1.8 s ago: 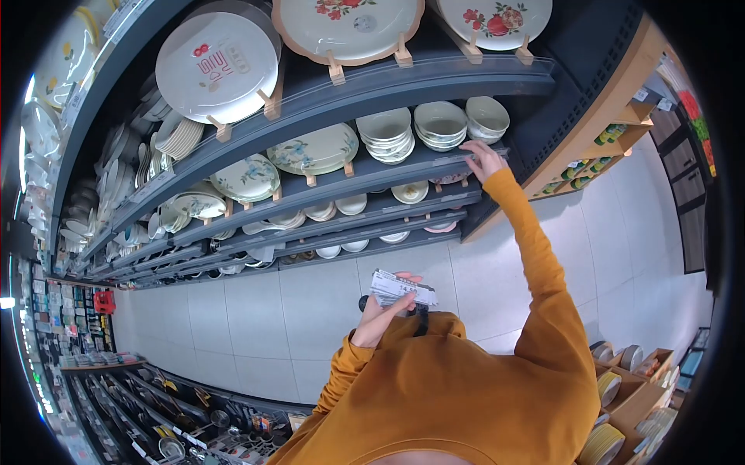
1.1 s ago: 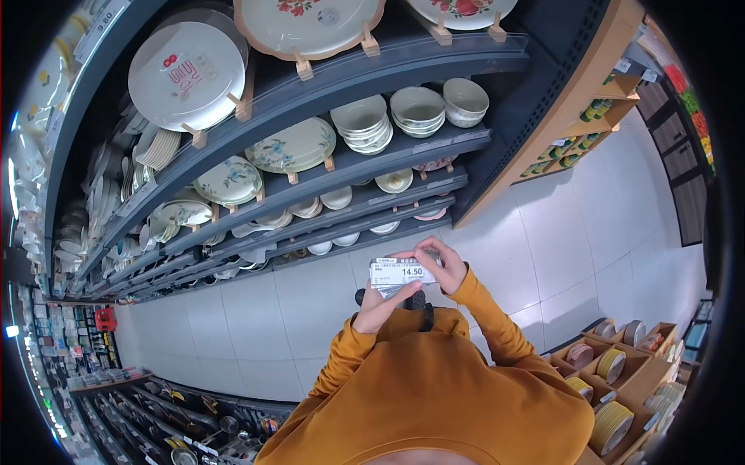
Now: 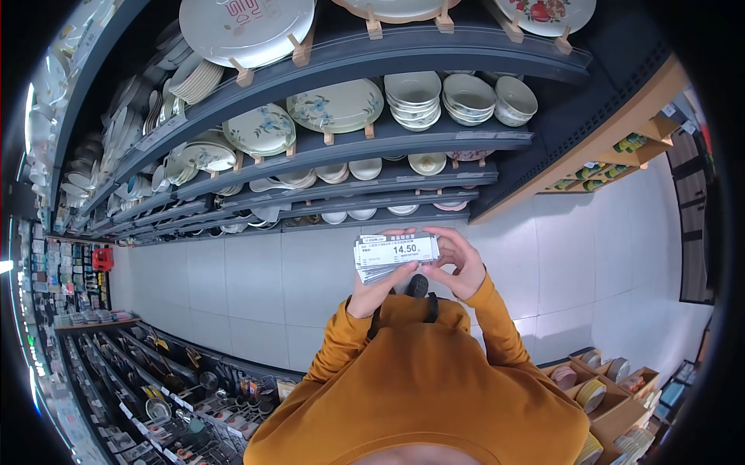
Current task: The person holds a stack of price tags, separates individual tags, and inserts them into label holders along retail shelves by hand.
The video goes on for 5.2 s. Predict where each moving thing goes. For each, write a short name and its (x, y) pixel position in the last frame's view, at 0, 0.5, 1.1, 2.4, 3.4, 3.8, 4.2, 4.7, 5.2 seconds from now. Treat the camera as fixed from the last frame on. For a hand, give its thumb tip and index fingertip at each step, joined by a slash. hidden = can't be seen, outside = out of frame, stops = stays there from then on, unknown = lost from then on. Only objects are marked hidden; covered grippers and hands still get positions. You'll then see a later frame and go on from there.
stack of white price tags: (393, 253) (386, 256) (383, 267) (398, 282) (376, 276) (363, 272) (322, 261) (211, 253) (176, 259)
left hand: (413, 266)/(402, 233) (402, 268)/(392, 235) (394, 280)/(383, 245) (411, 298)/(404, 264) (390, 290)/(379, 258) (373, 284)/(363, 251) (331, 277)/(324, 247) (215, 264)/(210, 240) (181, 268)/(176, 247)
right hand: (425, 268)/(428, 228) (426, 267)/(426, 233) (431, 276)/(433, 242) (445, 289)/(445, 257) (422, 279)/(421, 248) (409, 274)/(410, 244) (358, 269)/(362, 240) (229, 258)/(233, 232) (186, 264)/(187, 242)

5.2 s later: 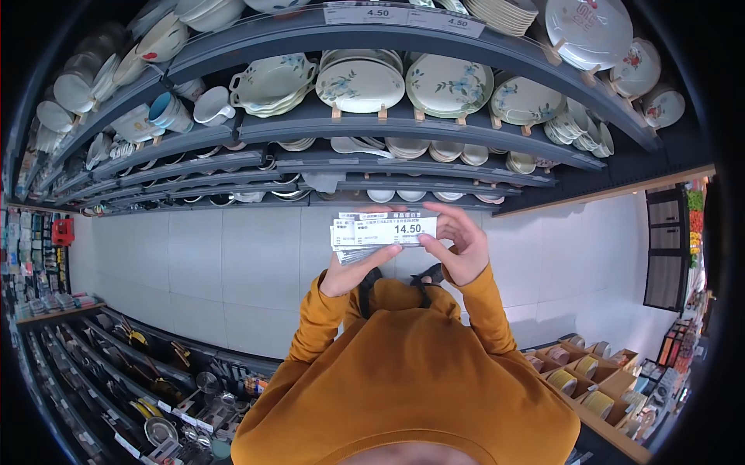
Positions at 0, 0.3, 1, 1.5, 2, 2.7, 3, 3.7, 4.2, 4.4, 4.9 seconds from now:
stack of white price tags: (381, 232) (369, 235) (441, 247) (546, 255) (576, 252) (571, 250) (569, 250) (574, 254) (575, 258) stops
left hand: (395, 249)/(387, 211) (383, 252)/(377, 216) (452, 264)/(445, 227) (550, 267)/(550, 237) (576, 264)/(580, 238) (573, 259)/(573, 233) (570, 261)/(571, 235) (575, 264)/(574, 240) stops
right hand: (423, 242)/(427, 204) (411, 250)/(415, 207) (479, 262)/(484, 220) (564, 263)/(568, 232) (589, 262)/(593, 233) (583, 256)/(583, 235) (582, 256)/(580, 233) (589, 261)/(588, 228) (592, 263)/(590, 237) (590, 263)/(587, 242) (590, 264)/(588, 245)

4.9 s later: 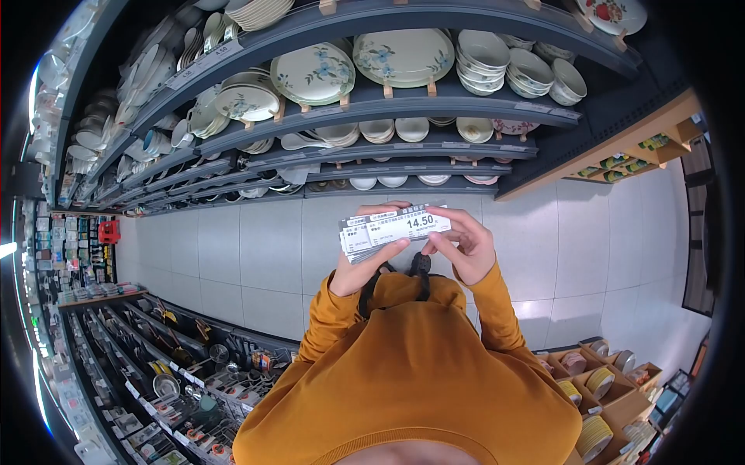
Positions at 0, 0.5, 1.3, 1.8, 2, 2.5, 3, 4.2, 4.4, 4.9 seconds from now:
stack of white price tags: (392, 231) (393, 230) (392, 232) (393, 235) (393, 237) (390, 248) (383, 281) (195, 353) (187, 353) (173, 321)
right hand: (434, 238)/(428, 209) (436, 235)/(436, 201) (434, 240)/(441, 198) (434, 244)/(443, 201) (434, 246)/(442, 203) (434, 259)/(442, 217) (413, 305)/(407, 262) (206, 360)/(196, 335) (195, 358)/(185, 334) (183, 322)/(173, 298)

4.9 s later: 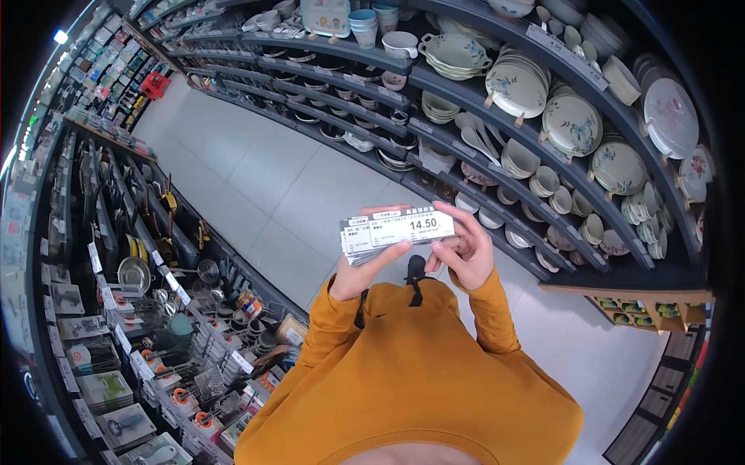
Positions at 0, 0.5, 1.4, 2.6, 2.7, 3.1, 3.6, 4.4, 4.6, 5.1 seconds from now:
stack of white price tags: (393, 232) (451, 178) (377, 138) (213, 133) (214, 130) (237, 98) (311, 50) (355, 39) (345, 36) (279, 36)
left hand: (404, 245)/(396, 211) (462, 190)/(453, 163) (387, 147)/(384, 124) (218, 139)/(216, 121) (218, 134)/(216, 119) (241, 101)/(239, 89) (316, 54)/(317, 45) (356, 46)/(360, 37) (346, 43)/(351, 35) (279, 41)/(287, 32)
right hand: (435, 248)/(435, 205) (488, 193)/(485, 160) (405, 151)/(402, 130) (226, 132)/(233, 112) (229, 128)/(235, 108) (255, 95)/(259, 79) (334, 51)/(338, 40) (375, 47)/(380, 39) (363, 43)/(368, 35) (287, 40)/(294, 33)

